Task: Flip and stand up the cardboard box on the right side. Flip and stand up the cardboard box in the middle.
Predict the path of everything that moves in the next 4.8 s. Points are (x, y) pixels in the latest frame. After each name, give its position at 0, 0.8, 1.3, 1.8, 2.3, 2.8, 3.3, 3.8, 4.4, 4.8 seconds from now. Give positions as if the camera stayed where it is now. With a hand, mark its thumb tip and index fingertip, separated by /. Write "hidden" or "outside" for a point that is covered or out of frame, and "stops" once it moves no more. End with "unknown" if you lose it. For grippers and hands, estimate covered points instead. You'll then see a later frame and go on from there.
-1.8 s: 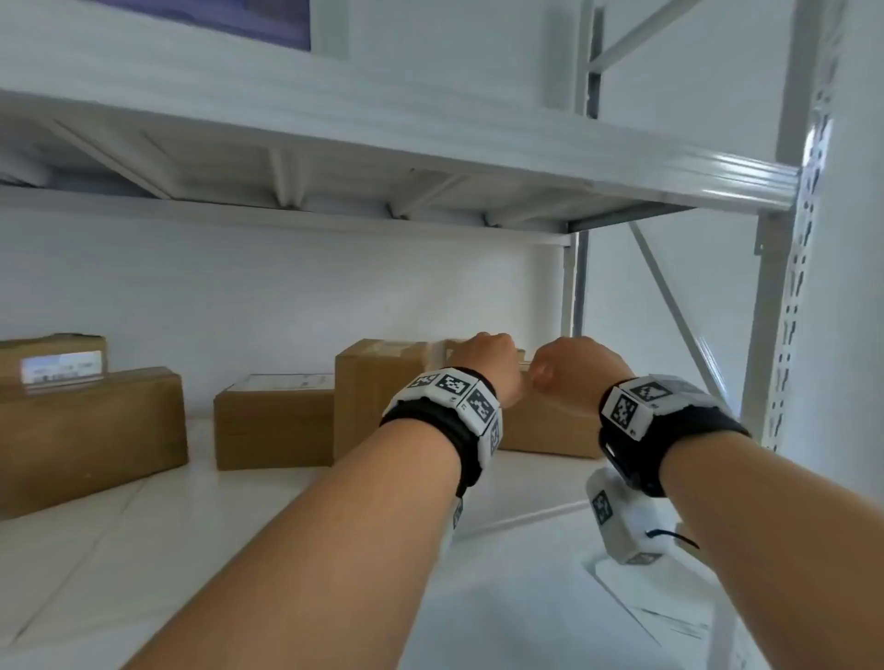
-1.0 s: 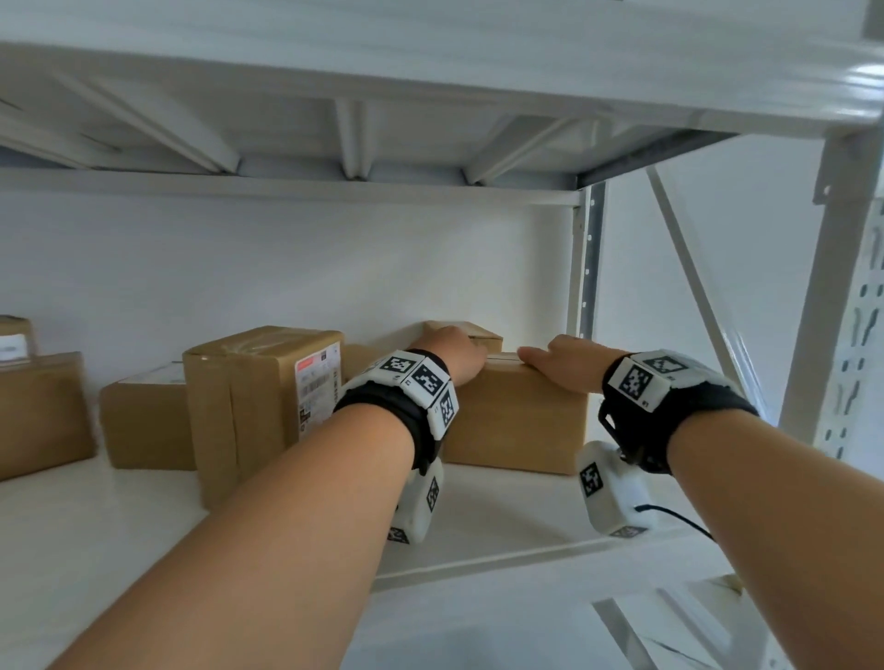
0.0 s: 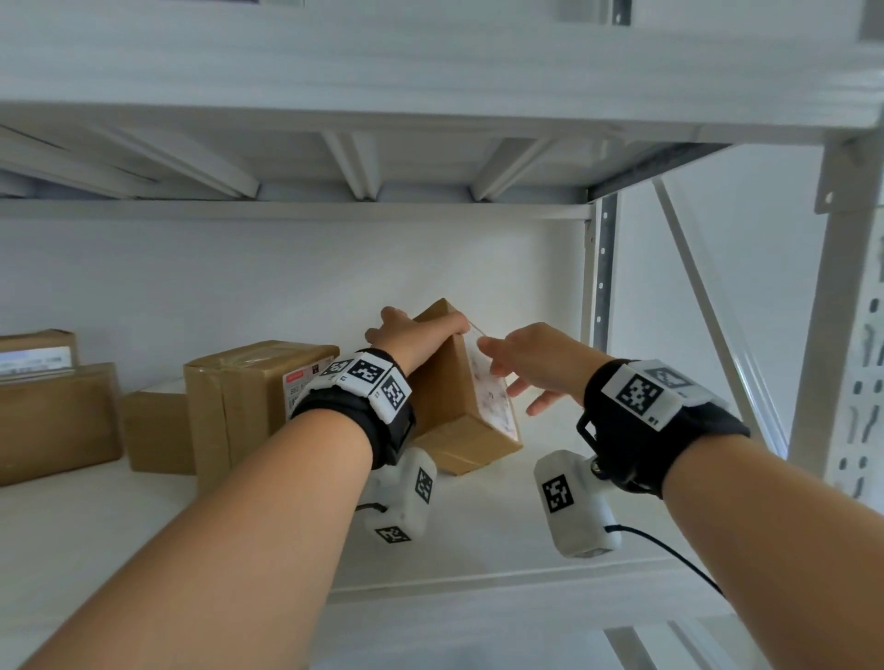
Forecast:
cardboard box with white shipping label: (463, 391) (482, 395) (487, 311) (544, 382) (604, 405) (565, 388) stops
small cardboard box with red-marked label: (465, 374) (465, 374) (465, 374) (465, 374) (465, 374) (465, 374) (449, 379) (439, 369) (422, 294) (431, 332)
left hand: (473, 322)/(408, 316) (454, 412)/(452, 340) (458, 294)/(448, 303) (545, 364)/(494, 304) (574, 383)/(542, 333) (438, 372)/(436, 373) (404, 360)/(402, 376) (388, 361)/(385, 368) (404, 282)/(418, 296) (437, 322)/(393, 281)
right hand: (479, 342)/(489, 373) (465, 373)/(507, 300) (516, 299)/(519, 320) (538, 305)/(541, 284) (569, 327)/(567, 340) (472, 328)/(471, 334) (423, 365)/(465, 352) (426, 333)/(472, 333) (453, 295)/(447, 294) (455, 307)/(457, 299)

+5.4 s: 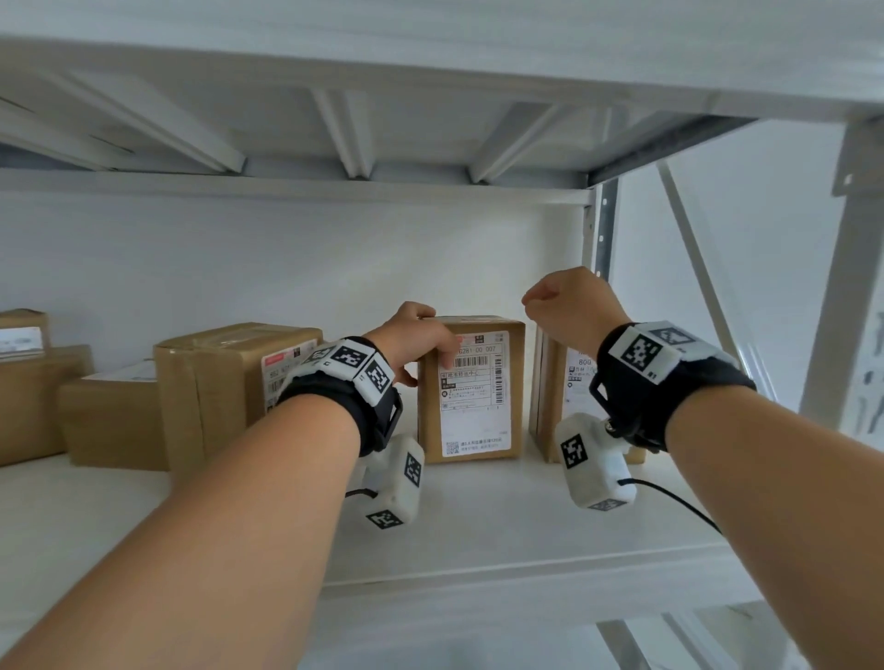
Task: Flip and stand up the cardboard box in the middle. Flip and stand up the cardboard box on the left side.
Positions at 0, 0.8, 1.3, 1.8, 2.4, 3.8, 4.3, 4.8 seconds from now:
small cardboard box with red-marked label: (472, 390) (467, 391) (453, 380) stops
taped cardboard box with red-marked label: (235, 398) (235, 398) (235, 398) (226, 425) (189, 313) (314, 391) (304, 387) (298, 390)
left hand: (453, 365)/(444, 319) (445, 350)/(427, 309) (316, 301)/(306, 295) (283, 353)/(265, 325) (230, 256)/(240, 227) (284, 381)/(294, 364) (251, 388)/(277, 356) (338, 344)/(343, 289)
right hand: (543, 300)/(524, 305) (522, 292)/(491, 287) (382, 280)/(351, 279) (319, 334)/(302, 325) (320, 290)/(310, 259) (339, 366)/(332, 312) (331, 359)/(322, 317) (351, 305)/(337, 281)

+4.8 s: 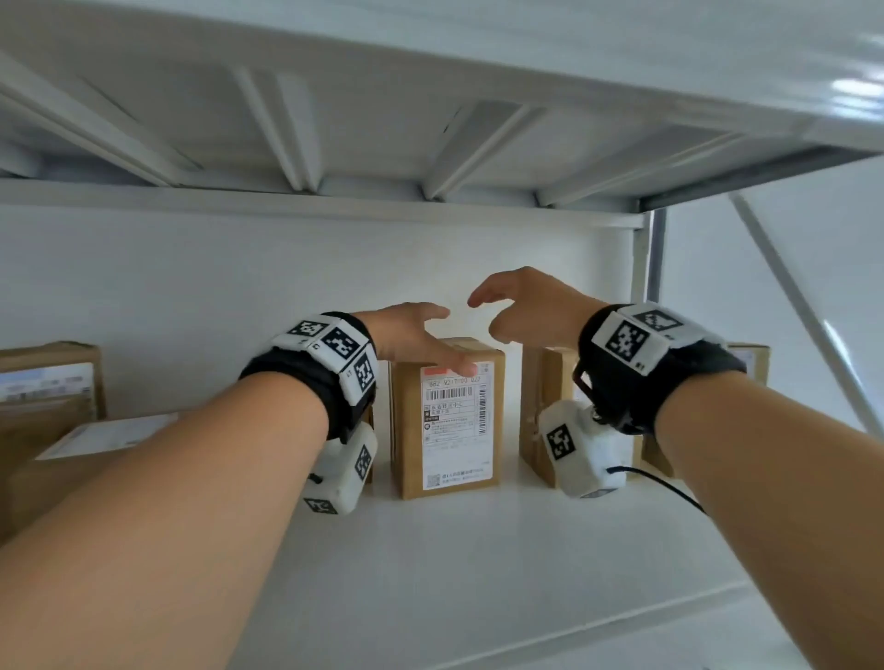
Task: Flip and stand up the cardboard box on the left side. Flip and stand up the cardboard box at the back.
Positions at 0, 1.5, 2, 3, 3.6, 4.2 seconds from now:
small cardboard box with barcode label: (421, 423) (421, 423) (421, 423) (334, 429) (314, 376) (316, 296)
flat taped cardboard box with label: (90, 456) (90, 456) (90, 456) (79, 504) (93, 508) (149, 491)
left hand: (476, 368)/(449, 311) (540, 325)/(499, 327) (268, 356)/(256, 333) (157, 499)/(161, 449) (191, 436)/(176, 360) (251, 348)/(237, 242)
right hand: (497, 328)/(466, 303) (619, 300)/(625, 324) (342, 286)/(336, 277) (259, 410)/(314, 400) (245, 327)/(329, 306) (209, 210)/(298, 232)

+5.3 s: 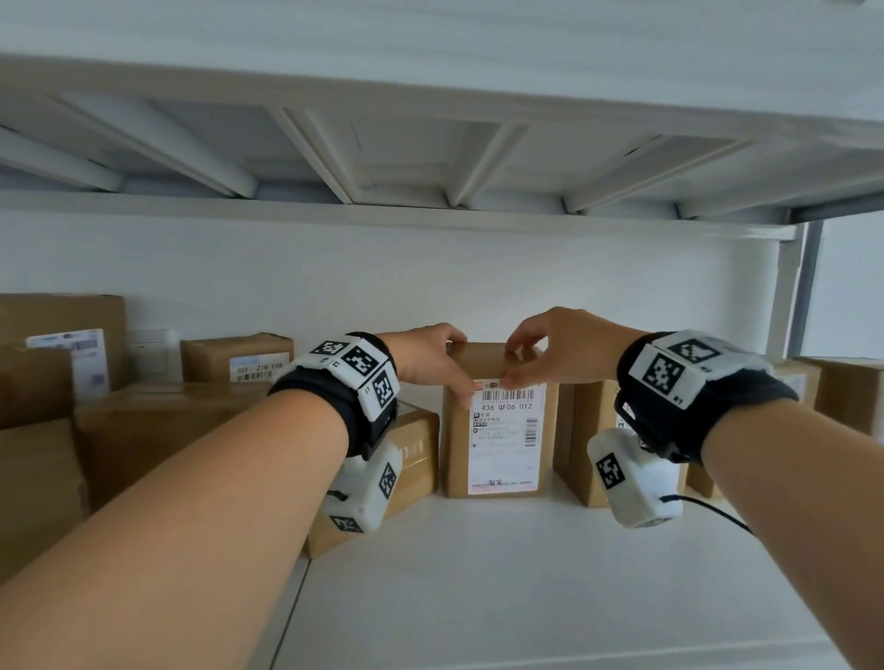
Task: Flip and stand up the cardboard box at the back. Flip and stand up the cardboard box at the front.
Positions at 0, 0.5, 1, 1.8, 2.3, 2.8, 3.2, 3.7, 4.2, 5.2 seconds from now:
small cardboard box with barcode label: (499, 421) (510, 435) (504, 434) (493, 450) (493, 450) (493, 450) (493, 450) (493, 450) (493, 450) (511, 434)
flat taped cardboard box with label: (394, 467) (394, 467) (394, 467) (350, 476) (351, 473) (305, 384) (289, 343) (318, 370) (335, 446) (372, 434)
left hand: (471, 404)/(462, 341) (472, 400)/(469, 353) (419, 386)/(422, 350) (351, 429)/(311, 403) (364, 467)/(326, 382) (332, 376)/(271, 295) (323, 349)/(244, 264) (297, 379)/(249, 272) (323, 405)/(323, 355) (378, 409)/(369, 330)
right hand: (497, 382)/(505, 357) (484, 385)/(478, 361) (461, 369)/(456, 339) (376, 450)/(345, 417) (373, 437)/(353, 415) (357, 311)/(377, 288) (353, 265)/(395, 284) (343, 342)/(388, 278) (369, 394)/(360, 359) (450, 383)/(461, 342)

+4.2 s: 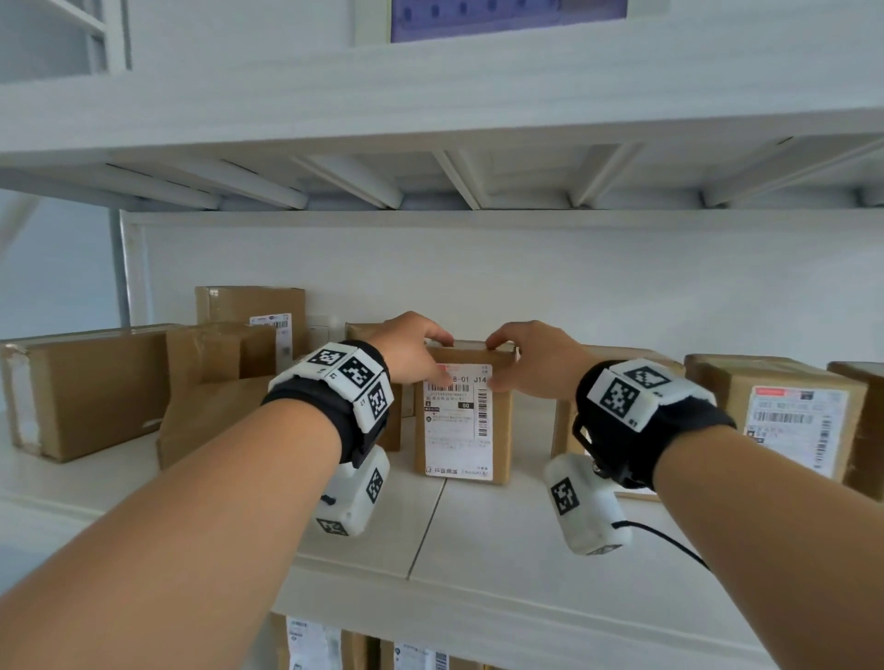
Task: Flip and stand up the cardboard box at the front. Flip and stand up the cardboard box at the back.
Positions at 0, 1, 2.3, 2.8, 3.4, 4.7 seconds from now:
small cardboard box with barcode label: (619, 414) (622, 421) (500, 388) stops
flat taped cardboard box with label: (464, 413) (495, 406) (281, 379) stops
long cardboard box with blue-marked label: (319, 381) (319, 381) (302, 399) (300, 405) (295, 409) (270, 293)
plain taped cardboard box: (207, 419) (207, 419) (212, 445) (216, 451) (232, 454) (232, 454)
left hand: (452, 382)/(452, 342) (497, 391)/(491, 322) (223, 405)/(264, 373) (213, 401)/(259, 373) (266, 377)/(291, 355) (303, 329)/(312, 234)
right hand: (490, 376)/(484, 347) (564, 373)/(577, 337) (321, 388)/(351, 360) (322, 405)/(361, 368) (305, 400)/(359, 365) (356, 223)/(360, 286)

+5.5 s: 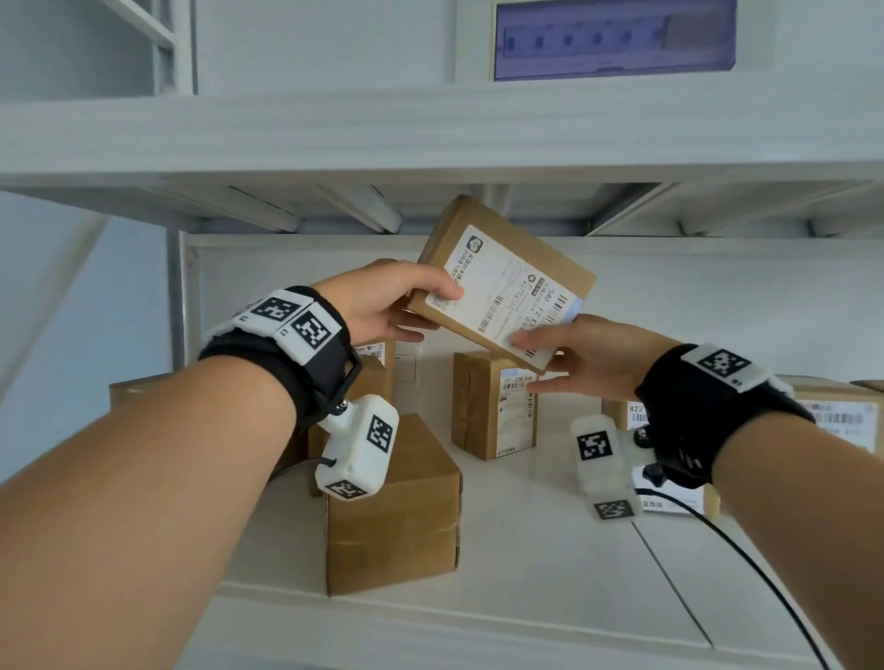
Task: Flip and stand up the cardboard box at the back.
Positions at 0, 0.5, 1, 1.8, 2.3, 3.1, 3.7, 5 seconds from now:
long cardboard box with blue-marked label: (503, 285) (506, 288) (481, 317) (432, 304) (432, 304) (454, 301) (453, 305) (438, 391)
cardboard box with wrinkled label: (495, 405) (495, 405) (495, 405) (490, 409) (500, 415) (535, 434) (546, 447) (546, 447)
left hand: (459, 303)/(461, 297) (480, 321)/(457, 274) (483, 326)/(465, 223) (421, 290)/(405, 254) (420, 288)/(402, 249) (440, 284)/(411, 233) (438, 306)/(418, 232) (393, 472)/(439, 438)
right hand: (513, 352)/(503, 327) (535, 317)/(547, 280) (511, 331)/(509, 244) (493, 373)/(484, 367) (508, 405)/(483, 372) (530, 416)/(514, 361) (524, 357)/(514, 287) (441, 390)/(460, 353)

